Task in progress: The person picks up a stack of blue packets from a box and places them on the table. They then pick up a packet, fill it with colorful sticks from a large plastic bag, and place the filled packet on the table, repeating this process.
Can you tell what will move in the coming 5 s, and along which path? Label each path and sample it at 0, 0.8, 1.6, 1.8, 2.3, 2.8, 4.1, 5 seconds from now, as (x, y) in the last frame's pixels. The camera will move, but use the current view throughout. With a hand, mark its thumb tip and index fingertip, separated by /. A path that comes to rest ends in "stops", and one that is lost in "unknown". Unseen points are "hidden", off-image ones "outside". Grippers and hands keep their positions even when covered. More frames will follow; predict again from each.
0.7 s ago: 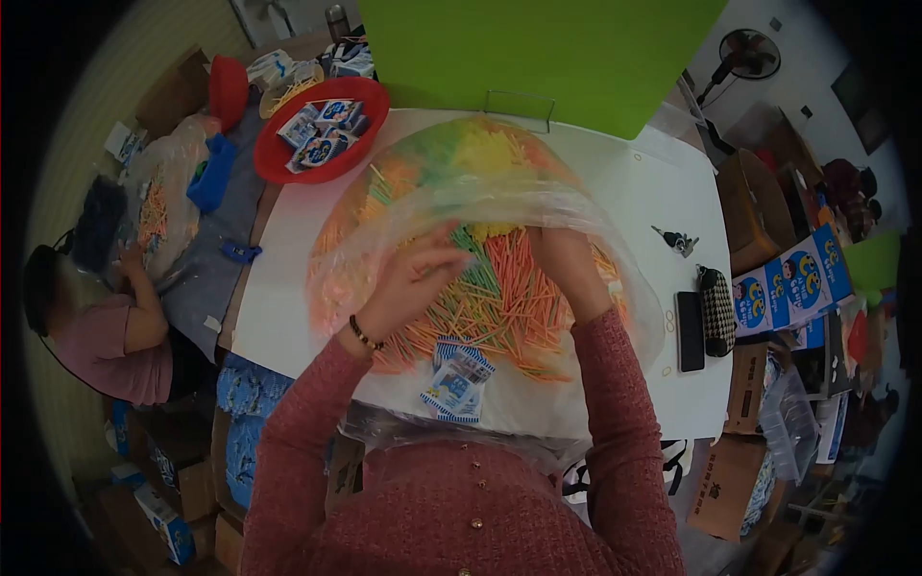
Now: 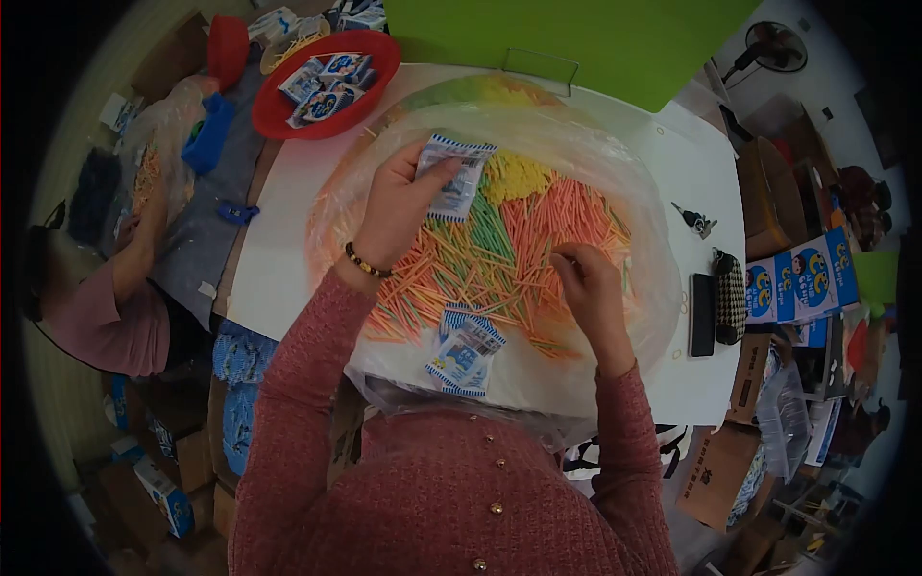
blue and white packet: (452, 174) (427, 289) (502, 276) (510, 279) (476, 276) (450, 273) (458, 286) (467, 300)
bunch of green sticks: hidden (536, 246) (555, 240) (562, 251) (571, 270) (536, 255) (567, 279) (500, 281)
left hand: (456, 165)/(464, 149) (428, 283)/(436, 270) (495, 262)/(513, 255) (496, 258)/(517, 256) (466, 272)/(480, 258) (447, 263)/(460, 257) (450, 287)/(458, 282) (459, 309)/(466, 297)
right hand: (557, 260)/(556, 247) (517, 260)/(519, 245) (547, 241)/(539, 232) (548, 253)/(543, 243) (559, 269)/(556, 263) (514, 271)/(541, 265) (578, 265)/(567, 258) (488, 283)/(482, 280)

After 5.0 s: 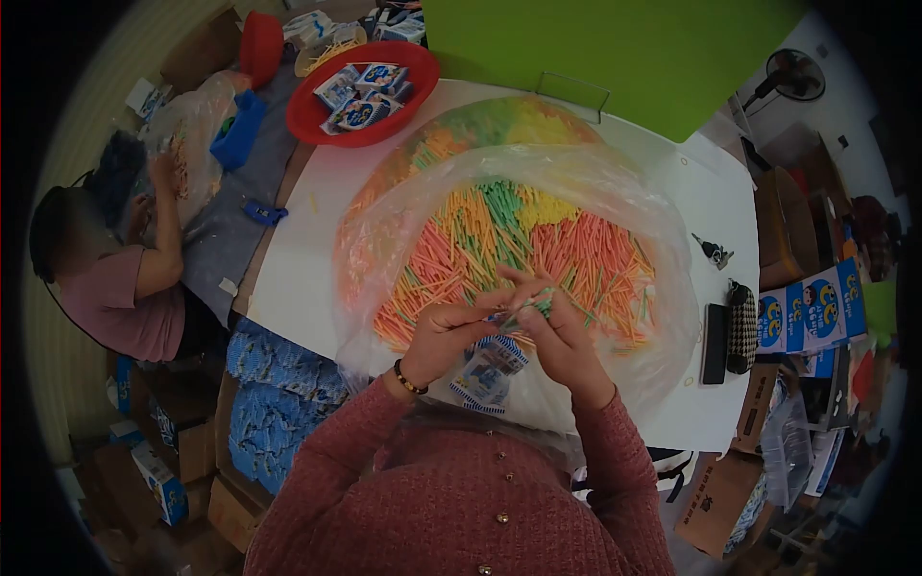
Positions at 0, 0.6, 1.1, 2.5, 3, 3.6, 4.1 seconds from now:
blue and white packet: (498, 320) (508, 299) (306, 305) stops
blue and white packet: (488, 370) (488, 370) (488, 370) (488, 370) (490, 364) (478, 357) (471, 340)
bunch of green sticks: (536, 305) (514, 293) hidden hidden hidden hidden hidden
left hand: (490, 328)/(497, 317) (497, 315)/(508, 288) (310, 275)/(301, 262) (490, 372)/(463, 358) (490, 375)/(459, 366) (465, 361)/(450, 362) (465, 339)/(478, 326)
right hand: (524, 307)/(519, 303) (534, 311)/(536, 296) (578, 328)/(572, 317) (595, 333)/(603, 309) (591, 321)/(609, 324) (582, 318)/(592, 317) (578, 310)/(575, 298)

